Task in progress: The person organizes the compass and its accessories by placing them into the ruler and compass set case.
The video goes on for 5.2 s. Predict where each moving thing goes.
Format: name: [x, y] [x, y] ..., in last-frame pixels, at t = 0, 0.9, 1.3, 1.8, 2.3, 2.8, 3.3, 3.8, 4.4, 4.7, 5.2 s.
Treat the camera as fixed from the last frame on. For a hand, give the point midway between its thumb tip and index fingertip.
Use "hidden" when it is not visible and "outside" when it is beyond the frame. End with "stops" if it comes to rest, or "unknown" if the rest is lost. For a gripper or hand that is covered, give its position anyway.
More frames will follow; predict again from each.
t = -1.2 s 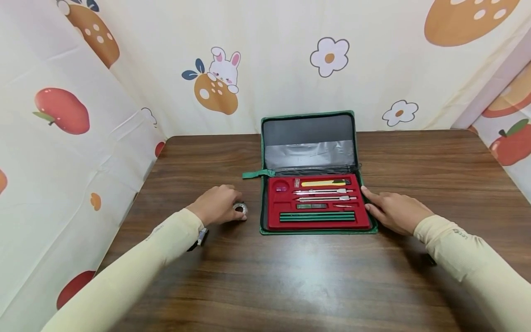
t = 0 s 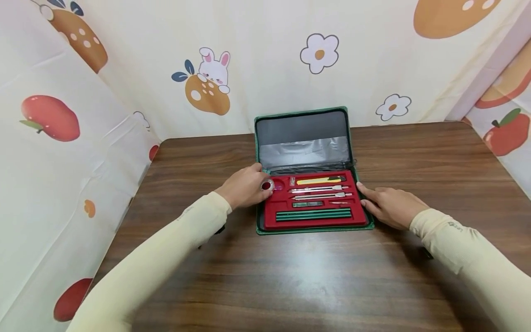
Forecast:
small white eraser with sleeve: [198, 240] [198, 240] [198, 240] [198, 240] [198, 240] [199, 237] [196, 235] [208, 219] [239, 203] [257, 198] [278, 201]
left hand: [270, 188] [280, 188] [279, 188] [256, 189] [195, 222] [194, 240] [195, 240] [206, 225] [236, 208] [256, 202] [279, 204]

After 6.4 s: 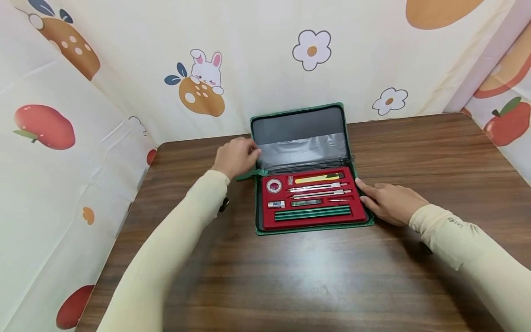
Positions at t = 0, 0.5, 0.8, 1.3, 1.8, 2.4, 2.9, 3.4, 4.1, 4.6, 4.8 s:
green zippered compass set case: [306, 172] [307, 174] [308, 174] [307, 176] [310, 184] [312, 195] stops
left hand: [259, 151] [255, 117] [256, 114] [250, 127] [249, 152] [251, 191] [257, 221] [261, 233] [266, 233] [273, 233] [281, 221]
right hand: [360, 191] [362, 193] [362, 193] [361, 193] [362, 193] [362, 195] [369, 201] [365, 193] [366, 190] [362, 188] [362, 187]

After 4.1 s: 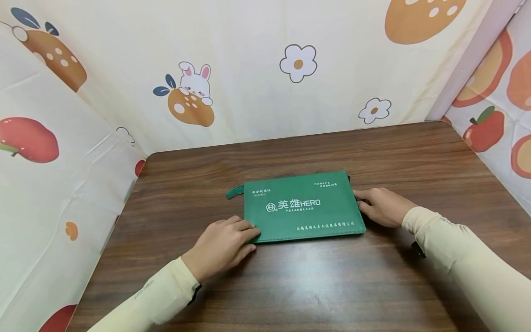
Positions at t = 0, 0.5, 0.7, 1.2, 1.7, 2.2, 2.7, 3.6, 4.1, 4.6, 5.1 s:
green zippered compass set case: [302, 207] [302, 207] [302, 207] [300, 208] [302, 209] [301, 211] [304, 209] [298, 208] [298, 208] [291, 205] [295, 202]
left hand: [257, 243] [264, 242] [272, 229] [313, 185] [312, 187] [309, 192] [319, 187] [313, 187] [310, 188] [303, 186] [304, 184]
right hand: [354, 197] [350, 195] [350, 193] [349, 190] [350, 187] [350, 186] [357, 176] [352, 175] [349, 172] [349, 173] [351, 181]

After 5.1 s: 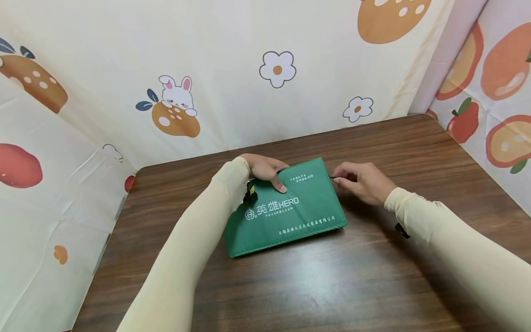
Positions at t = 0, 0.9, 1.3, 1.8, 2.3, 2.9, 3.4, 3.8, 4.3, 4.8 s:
green zippered compass set case: [283, 206] [273, 199] [268, 197] [263, 193] [265, 191] [271, 186] [271, 185] [272, 183] [272, 179] [277, 181]
left hand: [292, 187] [278, 178] [270, 177] [264, 172] [265, 167] [265, 162] [266, 162] [265, 159] [264, 157] [268, 156]
right hand: [337, 182] [335, 195] [333, 191] [329, 187] [325, 184] [315, 191] [312, 203] [302, 226] [294, 253] [299, 197]

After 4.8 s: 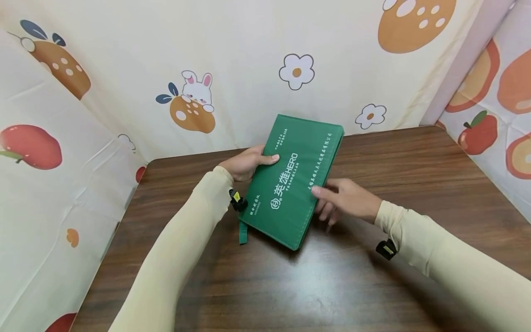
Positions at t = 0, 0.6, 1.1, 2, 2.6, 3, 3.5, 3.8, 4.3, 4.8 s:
green zippered compass set case: [290, 180] [297, 181] [314, 164] [313, 168] [312, 176] [306, 181] [305, 181] [304, 176] [296, 171] [285, 170]
left hand: [283, 155] [287, 155] [253, 192] [271, 227] [252, 216] [238, 206] [238, 194] [248, 195] [245, 185] [232, 180]
right hand: [313, 197] [307, 183] [319, 173] [318, 173] [317, 181] [313, 186] [312, 184] [310, 179] [300, 178] [336, 161]

